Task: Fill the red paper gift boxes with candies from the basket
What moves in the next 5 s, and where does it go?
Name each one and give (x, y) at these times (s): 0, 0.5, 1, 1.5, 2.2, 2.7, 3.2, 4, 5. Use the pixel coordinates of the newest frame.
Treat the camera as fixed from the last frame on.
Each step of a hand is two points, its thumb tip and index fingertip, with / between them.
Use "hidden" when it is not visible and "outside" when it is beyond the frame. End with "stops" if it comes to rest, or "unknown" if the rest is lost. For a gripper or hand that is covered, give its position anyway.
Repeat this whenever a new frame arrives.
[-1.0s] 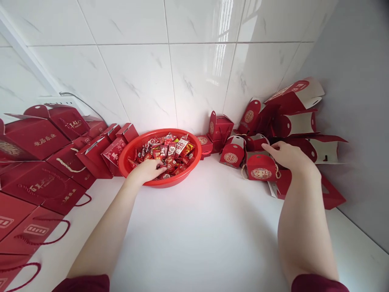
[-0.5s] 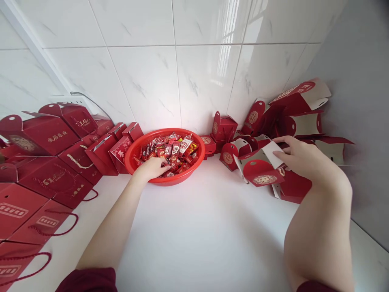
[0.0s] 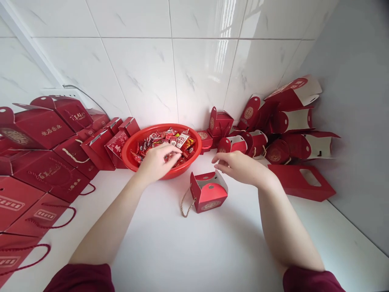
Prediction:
small red gift box with rope handle: (208, 193) (210, 193) (194, 197) (193, 195) (200, 208) (193, 203) (191, 202) (187, 195) (197, 192)
left hand: (179, 155)/(182, 155) (188, 189)/(197, 194) (182, 203)/(179, 213) (180, 194)/(195, 194) (181, 208)/(185, 218) (177, 211)/(184, 217) (175, 196)/(176, 197) (177, 187)/(172, 194) (200, 209)/(201, 174)
right hand: (218, 164)/(214, 166) (221, 174)/(218, 178) unknown

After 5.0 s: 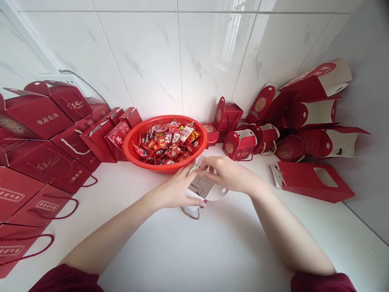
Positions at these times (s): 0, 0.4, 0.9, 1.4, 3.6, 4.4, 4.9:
dark red candy packet with round emblem: hidden hidden hidden hidden (160, 158) (164, 169) (218, 179)
left hand: (205, 207)/(207, 170) (204, 209)/(203, 167) (200, 202)/(193, 160) (200, 201)/(191, 162) (200, 205)/(195, 165) (203, 203)/(202, 173) (202, 210)/(195, 167)
right hand: (206, 173)/(202, 172) (211, 171)/(210, 177) (199, 162)/(200, 173) (207, 155)/(198, 172) (168, 168)/(160, 163) (170, 167)/(176, 177) (223, 172)/(225, 179)

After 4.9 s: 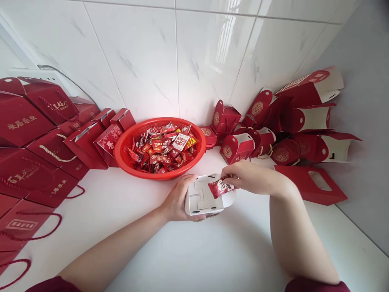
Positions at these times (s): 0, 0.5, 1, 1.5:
dark red candy packet with round emblem: (220, 188) (197, 200) (198, 205) (201, 204)
right hand: (226, 181)/(227, 189) (213, 197)/(204, 201) (207, 203)/(202, 204) (205, 208)/(204, 209)

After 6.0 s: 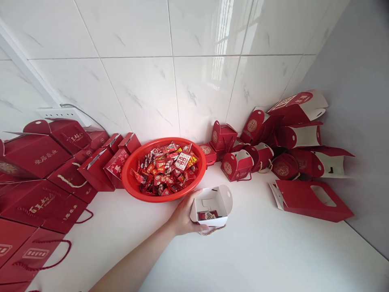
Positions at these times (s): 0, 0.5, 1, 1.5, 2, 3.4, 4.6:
small red gift box with rope handle: (210, 208) (211, 211) (213, 219) (211, 221) (212, 215) (210, 213) (209, 213)
dark red candy packet with round emblem: (208, 215) (207, 218) (208, 225) (207, 224) (207, 223) (207, 217) (207, 217)
small orange-red candy packet: hidden hidden hidden hidden (185, 166) (212, 189) (209, 184)
left hand: (209, 232)/(203, 191) (209, 235)/(203, 192) (208, 242)/(203, 195) (208, 243)/(204, 195) (207, 240)/(203, 195) (206, 233)/(201, 193) (207, 233)/(201, 193)

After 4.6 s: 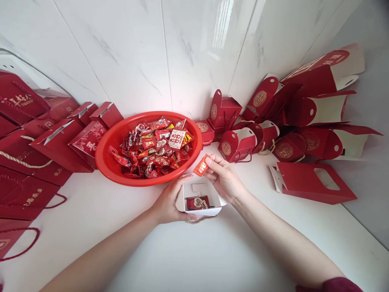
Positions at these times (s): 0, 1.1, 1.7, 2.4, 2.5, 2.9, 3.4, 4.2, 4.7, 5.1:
small orange-red candy packet: (202, 166) (196, 181) (192, 197) (191, 190) stops
right hand: (207, 159)/(209, 164) (195, 180)/(199, 177) (205, 188)/(198, 193) unknown

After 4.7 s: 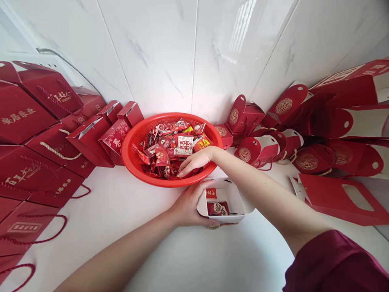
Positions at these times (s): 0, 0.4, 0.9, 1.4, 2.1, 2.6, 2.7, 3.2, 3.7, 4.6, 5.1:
small red gift box with rope handle: (223, 202) (223, 201) (225, 205) (224, 206) (225, 205) (226, 204) (226, 204) (225, 207) (225, 207) (233, 208) (236, 204)
dark red candy packet with round emblem: (218, 208) (218, 209) (219, 211) (219, 213) (223, 211) (224, 210) (224, 211) (224, 210) (223, 210) (231, 213) (235, 214)
small orange-red candy packet: (211, 194) (211, 193) (213, 195) (213, 197) (216, 196) (216, 196) (216, 196) (214, 196) (213, 196) (220, 198) (223, 201)
red and white patterned candy packet: hidden (188, 170) (188, 161) (190, 159) (241, 175) (237, 183) (235, 184) (230, 197) (225, 197) (231, 199) (236, 202)
left hand: (218, 229)/(214, 181) (218, 229)/(214, 181) (217, 232)/(219, 187) (218, 232)/(218, 185) (219, 230)/(218, 184) (222, 229)/(220, 182) (221, 229)/(220, 183) (221, 230)/(219, 183) (220, 231)/(218, 181) (216, 226)/(211, 175) (217, 225)/(219, 182)
right hand: (181, 178)/(182, 181) (180, 171)/(181, 175) (185, 167)/(176, 165) (185, 150)/(181, 153) (239, 186)/(235, 172) (240, 184)/(237, 185) (243, 182)/(242, 188) (232, 194)/(224, 193) (238, 185)/(233, 191) (279, 232)/(283, 238) (259, 245)/(248, 238)

